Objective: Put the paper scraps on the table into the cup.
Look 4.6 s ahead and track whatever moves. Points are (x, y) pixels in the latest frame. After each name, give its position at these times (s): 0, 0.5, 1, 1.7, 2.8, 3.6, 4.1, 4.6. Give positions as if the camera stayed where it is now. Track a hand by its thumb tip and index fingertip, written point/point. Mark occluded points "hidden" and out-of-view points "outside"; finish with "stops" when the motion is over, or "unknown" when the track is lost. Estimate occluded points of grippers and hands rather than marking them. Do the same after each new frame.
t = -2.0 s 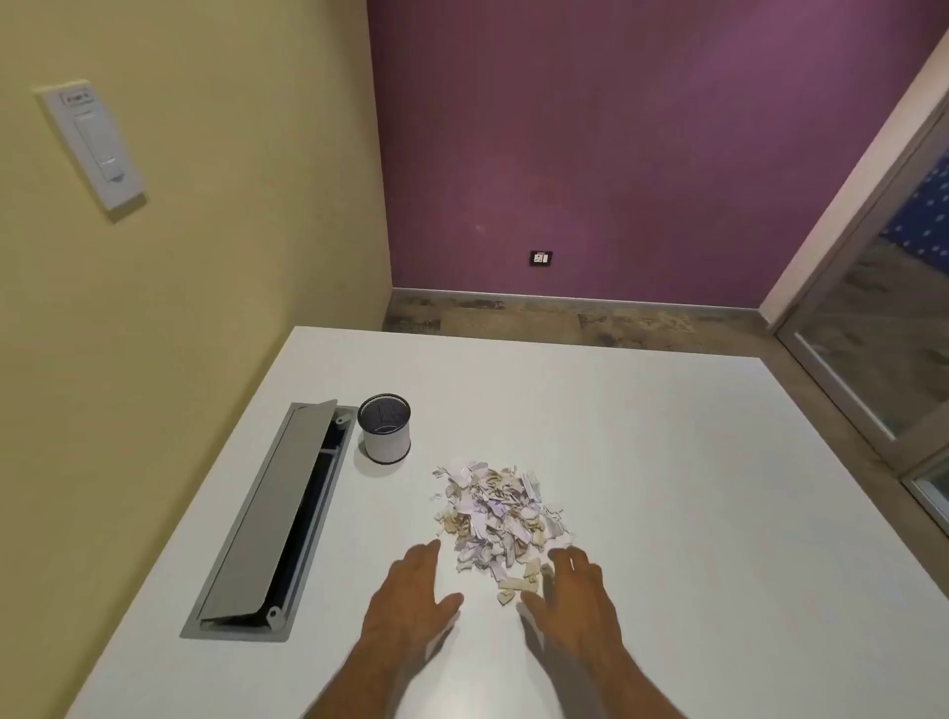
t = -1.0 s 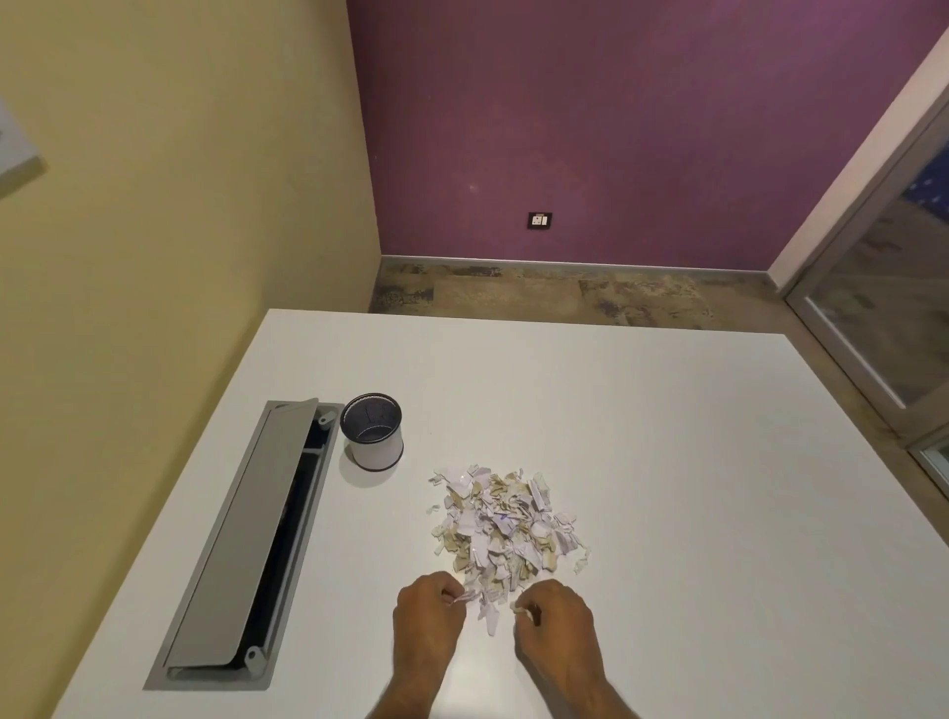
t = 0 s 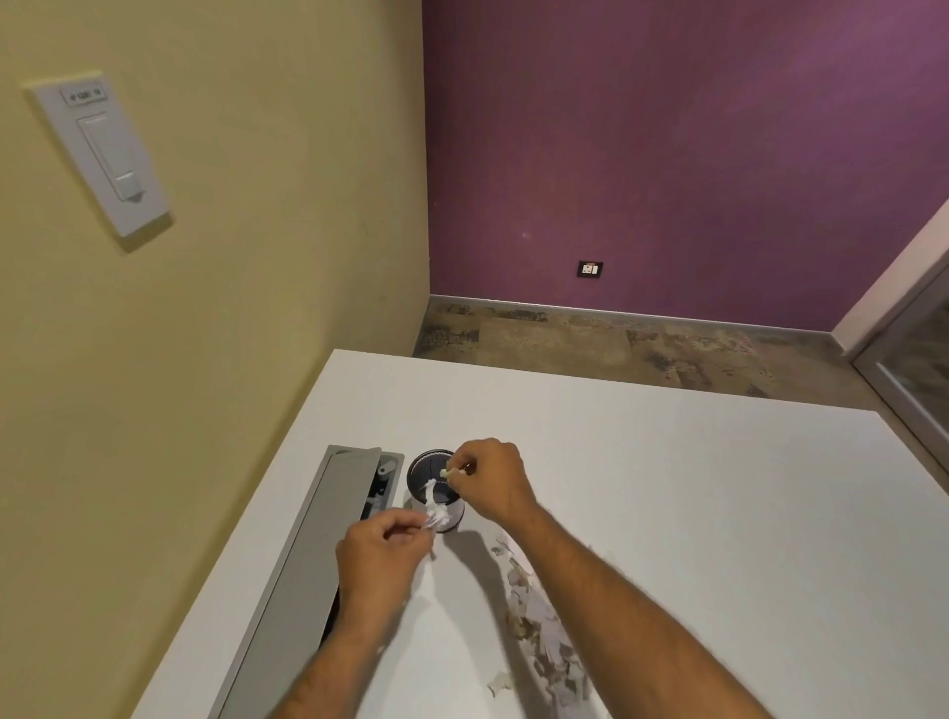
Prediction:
bunch of paper scraps: (436, 510) (431, 463) (441, 491) (441, 491) hidden hidden hidden hidden
bunch of paper scraps: (452, 471) (439, 491) hidden hidden hidden hidden hidden hidden
bunch of paper scraps: hidden hidden hidden (511, 594) (422, 475) (438, 489) hidden hidden
bunch of paper scraps: hidden hidden hidden hidden hidden hidden (518, 617) (485, 627)
left hand: (435, 536)/(432, 525) (417, 481)/(429, 473) (507, 545)/(512, 516) (510, 599)/(512, 598) (424, 482)/(430, 465) (539, 603)/(525, 561) (535, 621)/(534, 624) (495, 605)/(495, 607)
right hand: (452, 474)/(448, 473) (506, 483)/(489, 470) (553, 539)/(536, 520) (560, 561)/(542, 557) (450, 467)/(434, 460) (554, 576)/(547, 550) (557, 579)/(544, 574) (520, 496)/(524, 485)

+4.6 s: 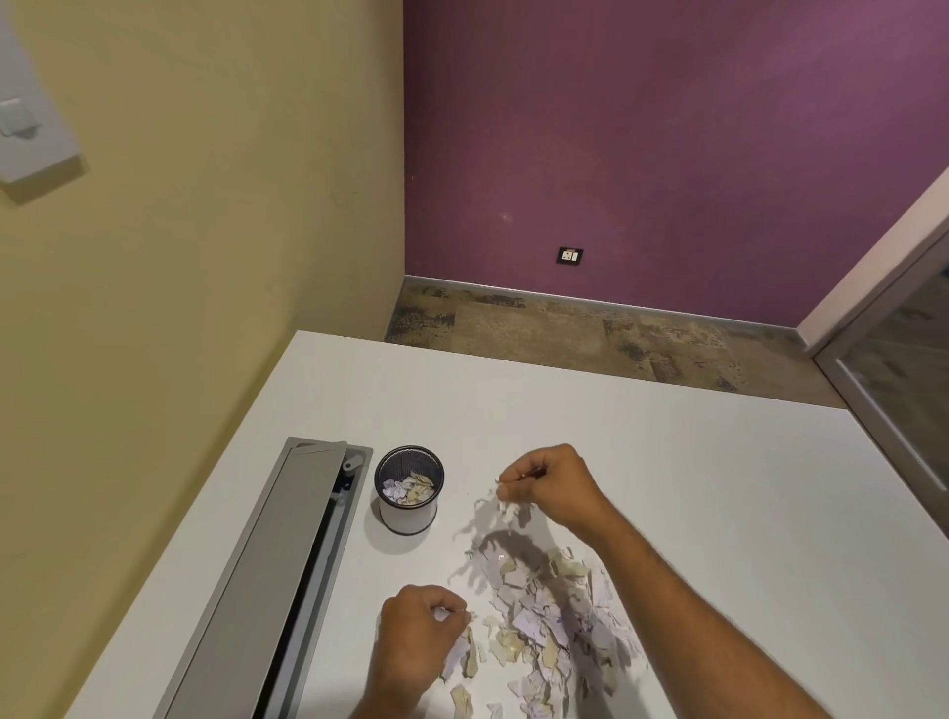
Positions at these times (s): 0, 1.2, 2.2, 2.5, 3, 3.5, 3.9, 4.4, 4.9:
bunch of paper scraps: (458, 640) (412, 483) hidden hidden hidden hidden hidden hidden hidden
bunch of paper scraps: hidden hidden hidden (523, 565) (495, 497) (420, 460) hidden hidden hidden
bunch of paper scraps: hidden hidden hidden hidden hidden (456, 586) (412, 471) (410, 477) (408, 483)
left hand: (470, 616)/(469, 620) (411, 454)/(403, 440) (494, 610)/(499, 539) (496, 589)/(494, 553) (471, 587)/(471, 585) (449, 606)/(442, 614) (403, 486)/(397, 491) (449, 478)/(447, 466) (514, 644)/(522, 589)
right hand: (500, 499)/(504, 487) (507, 496)/(498, 493) (521, 581)/(500, 572) (525, 574)/(510, 568) (495, 506)/(493, 497) (420, 479)/(412, 457) (475, 469)/(450, 453) (565, 524)/(553, 512) (560, 571)/(551, 552)

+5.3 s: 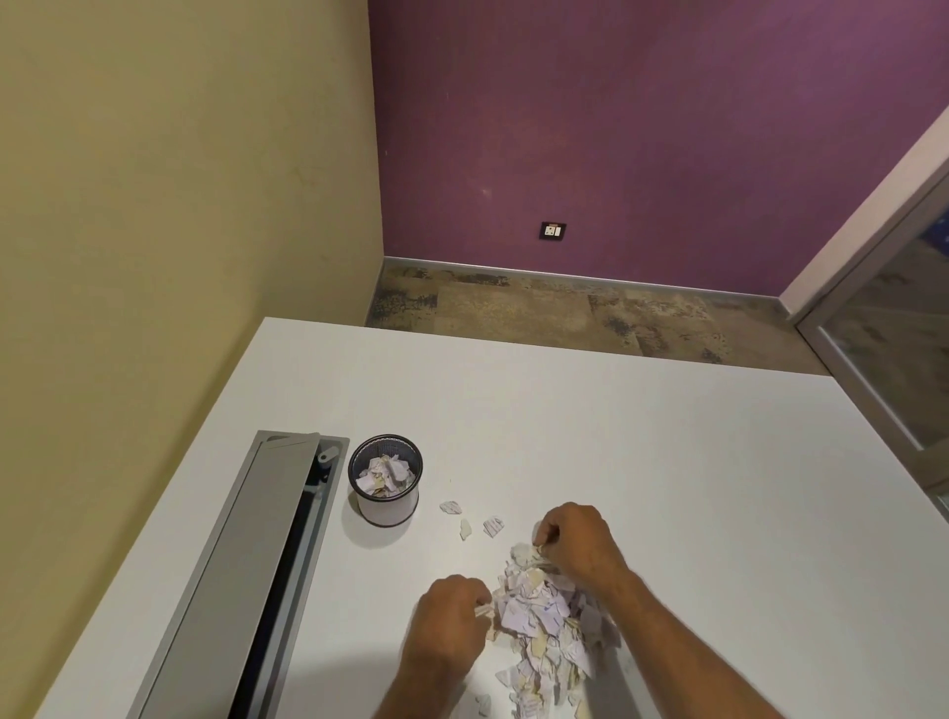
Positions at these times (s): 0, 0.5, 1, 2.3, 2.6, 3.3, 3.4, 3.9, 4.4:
bunch of paper scraps: (485, 611) (421, 575) (366, 486) (389, 466) hidden hidden hidden hidden hidden
bunch of paper scraps: hidden hidden hidden hidden (536, 556) (419, 445) (404, 450) hidden hidden
bunch of paper scraps: hidden hidden hidden hidden (487, 615) (412, 557) (401, 537) (396, 458) hidden
left hand: (485, 608)/(488, 591) (421, 585)/(426, 574) (365, 498)/(362, 483) (519, 661)/(506, 599) (478, 624)/(487, 617) (421, 562)/(421, 543) (409, 536)/(408, 518) (385, 472)/(386, 455) (464, 526)/(441, 502)
right hand: (559, 546)/(539, 548) (456, 465)/(457, 456) (386, 448)/(378, 441) (550, 561)/(518, 551) (545, 557)/(531, 552) (416, 454)/(414, 442) (407, 458)/(397, 442) (472, 468)/(452, 463) (510, 570)/(497, 519)

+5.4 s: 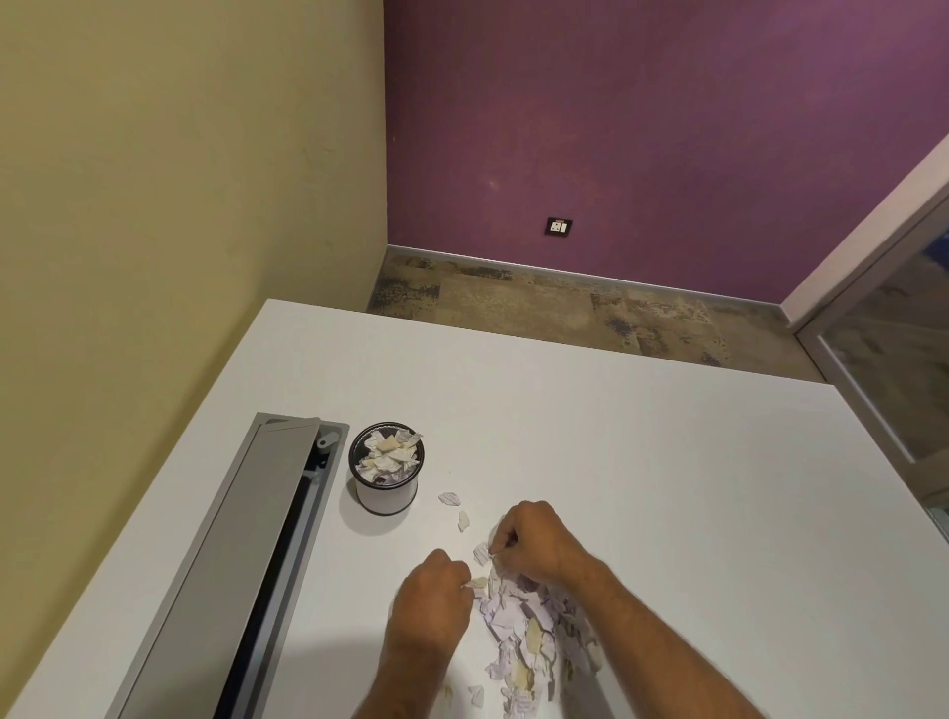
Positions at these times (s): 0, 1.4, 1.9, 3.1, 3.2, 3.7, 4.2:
bunch of paper scraps: hidden hidden hidden (508, 569) (511, 556) (410, 452) (391, 466)
bunch of paper scraps: hidden hidden hidden (488, 613) (481, 609) (422, 539) (368, 448)
left hand: (468, 574)/(466, 570) (375, 455)/(382, 445) (484, 537)/(475, 494) (476, 623)/(476, 623) (466, 622)/(465, 619) (406, 550)/(402, 546) (367, 446)/(361, 444)
right hand: (516, 560)/(502, 564) (494, 437)/(466, 432) (515, 570)/(499, 543) (512, 565)/(503, 556) (510, 541)/(506, 530) (421, 433)/(416, 427) (411, 466)/(399, 474)

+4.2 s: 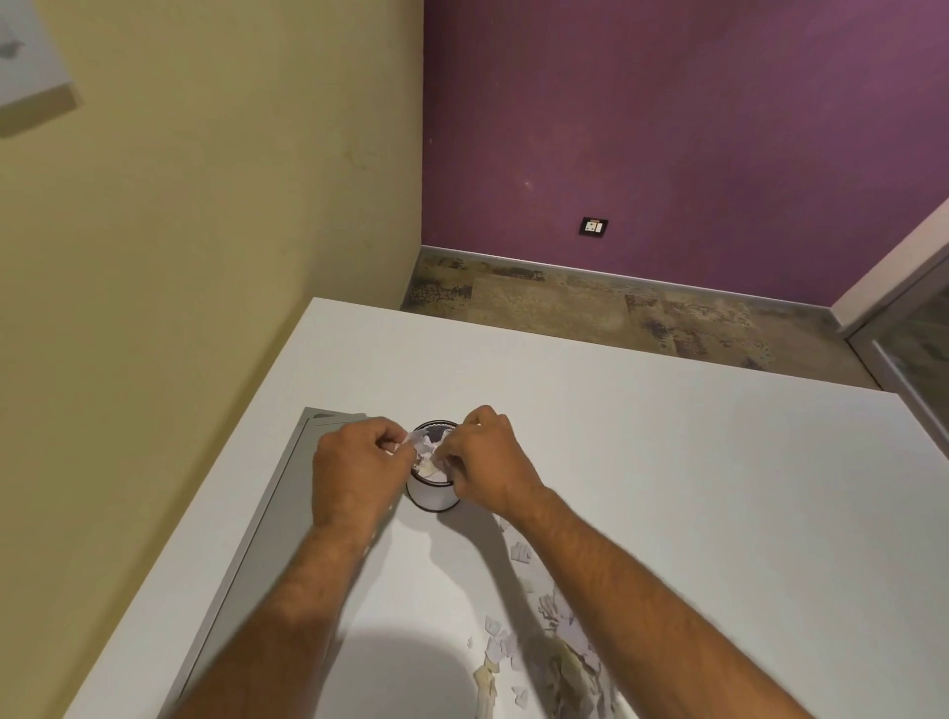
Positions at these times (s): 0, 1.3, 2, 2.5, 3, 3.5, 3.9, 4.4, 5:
bunch of paper scraps: hidden (566, 579) (570, 537) (556, 528) (556, 527) (543, 486) (456, 429) (437, 459) hidden
left hand: (415, 441)/(409, 440) (492, 706)/(508, 644) (504, 559)/(502, 553) (442, 455)/(441, 453) (440, 453)/(445, 439) (448, 458)/(447, 455) (438, 443)/(444, 439) (418, 466)/(426, 456) (584, 619)/(570, 582)
right hand: (456, 463)/(444, 471) (581, 587)/(556, 580) (570, 548)/(570, 536) (557, 535)/(559, 522) (558, 534)/(560, 522) (542, 496)/(544, 482) (460, 436)/(453, 424) (448, 460)/(441, 441) (632, 591)/(619, 574)

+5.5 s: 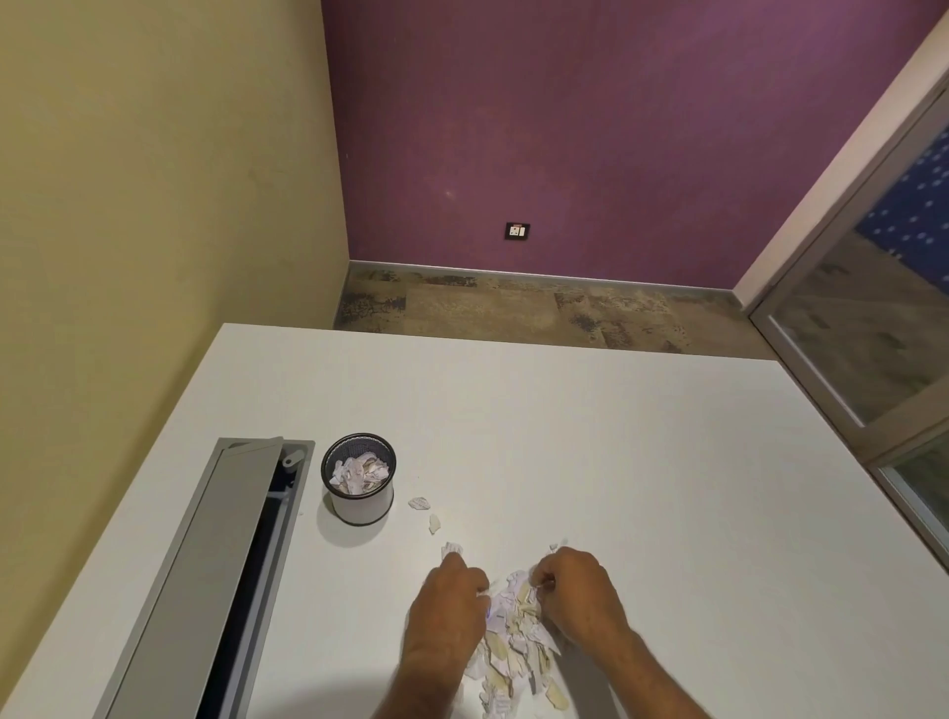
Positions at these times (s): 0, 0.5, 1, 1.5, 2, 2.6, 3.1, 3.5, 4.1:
bunch of paper scraps: (531, 583) (517, 553) (380, 450) (369, 463) hidden hidden hidden hidden hidden
left hand: (484, 589)/(487, 583) (452, 580)/(464, 575) (379, 546)/(388, 527) (343, 454)/(353, 441) (411, 473)/(417, 442) (433, 587)/(444, 508) (423, 568)/(423, 572) (404, 588)/(398, 600) (384, 594)/(395, 582)
right hand: (550, 584)/(531, 577) (517, 530)/(512, 519) (386, 428)/(382, 422) (398, 457)/(374, 446) (463, 525)/(472, 504) (449, 581)/(446, 568) (457, 576)/(452, 571) (451, 570)/(463, 575) (379, 455)/(375, 449)

